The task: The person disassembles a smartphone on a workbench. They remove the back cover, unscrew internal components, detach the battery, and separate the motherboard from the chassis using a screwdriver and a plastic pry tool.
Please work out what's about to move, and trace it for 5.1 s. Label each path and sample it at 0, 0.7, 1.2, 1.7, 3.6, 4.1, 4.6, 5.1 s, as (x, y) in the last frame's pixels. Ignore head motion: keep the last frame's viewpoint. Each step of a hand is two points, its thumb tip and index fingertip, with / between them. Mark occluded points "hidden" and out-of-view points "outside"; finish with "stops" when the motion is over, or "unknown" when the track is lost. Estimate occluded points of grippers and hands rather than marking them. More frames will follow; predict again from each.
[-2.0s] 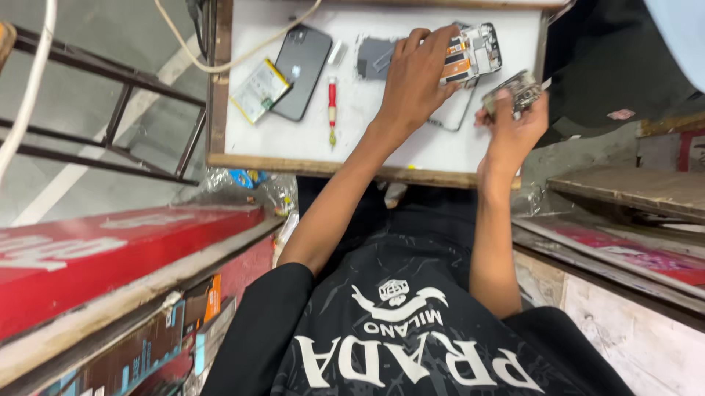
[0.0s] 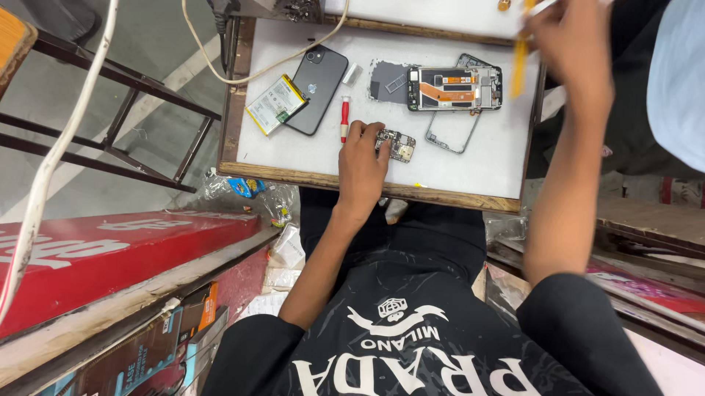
yellow toothbrush: (521, 49) (438, 95) (380, 81) (372, 39) (369, 137) (387, 161) (388, 167) (374, 151)
left hand: (387, 144)/(381, 128) (407, 140)/(397, 105) (377, 116)/(379, 102) (371, 83)/(374, 67) (367, 161)/(369, 150) (375, 193)/(377, 166) (385, 202)/(382, 165) (369, 176)/(372, 156)
right hand: (531, 20)/outside (430, 107)/(436, 96) unknown

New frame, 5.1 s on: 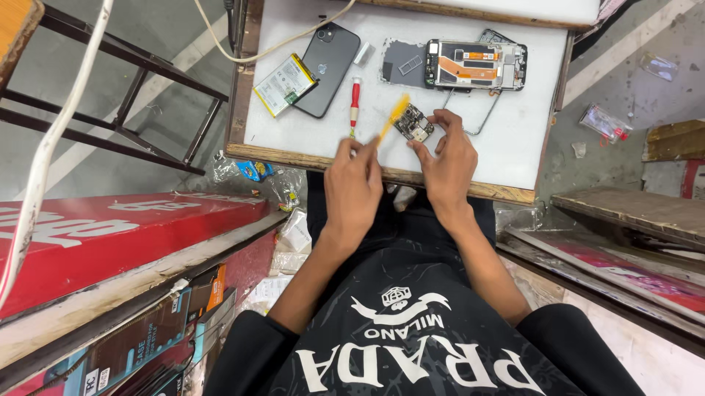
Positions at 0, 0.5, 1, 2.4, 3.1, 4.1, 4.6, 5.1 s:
phone motherboard: (413, 123) (421, 132) (431, 123) (452, 123) (444, 116) stops
yellow toothbrush: (382, 132) (412, 88) stops
left hand: (376, 158)/(380, 138) (395, 125)/(400, 104) (409, 118)/(415, 108) (419, 109)/(424, 97) (423, 125)/(429, 112) (424, 120)/(426, 109) (421, 119)/(422, 107) (426, 122)/(430, 112)
right hand: (409, 144)/(439, 112) (422, 139)/(424, 117) (421, 125)/(417, 114) (445, 124)/(442, 109) (438, 122)/(434, 100) (440, 122)/(436, 97) stops

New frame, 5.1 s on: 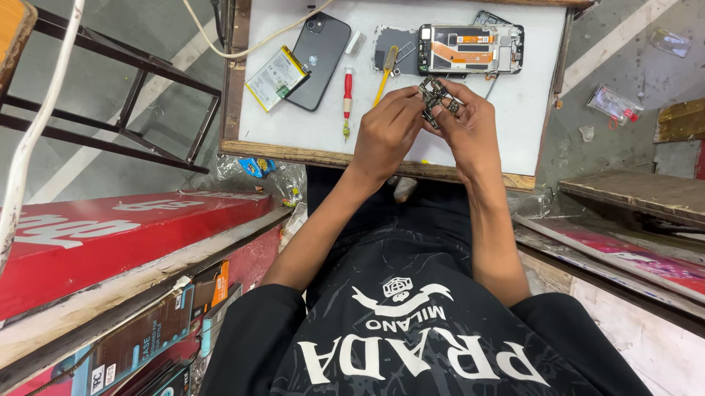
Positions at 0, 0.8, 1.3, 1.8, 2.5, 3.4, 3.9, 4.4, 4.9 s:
phone motherboard: (438, 101) (439, 100) (439, 99) (444, 102) (458, 100) (443, 112) (445, 114) (435, 115) (433, 117)
left hand: (419, 112)/(422, 101) (420, 111)/(421, 98) (421, 113)/(421, 95) (412, 106)/(426, 92) (401, 75)/(399, 69) (432, 111)/(435, 96) (433, 122)/(437, 99) (415, 88)/(413, 81) (368, 96)/(362, 78)
right hand: (433, 109)/(431, 83) (435, 108)/(433, 83) (435, 109)/(435, 82) (441, 110)/(435, 83) (457, 107)/(452, 85) (443, 116)/(442, 95) (443, 118)/(439, 97) (445, 121)/(438, 102) (444, 122)/(437, 105)

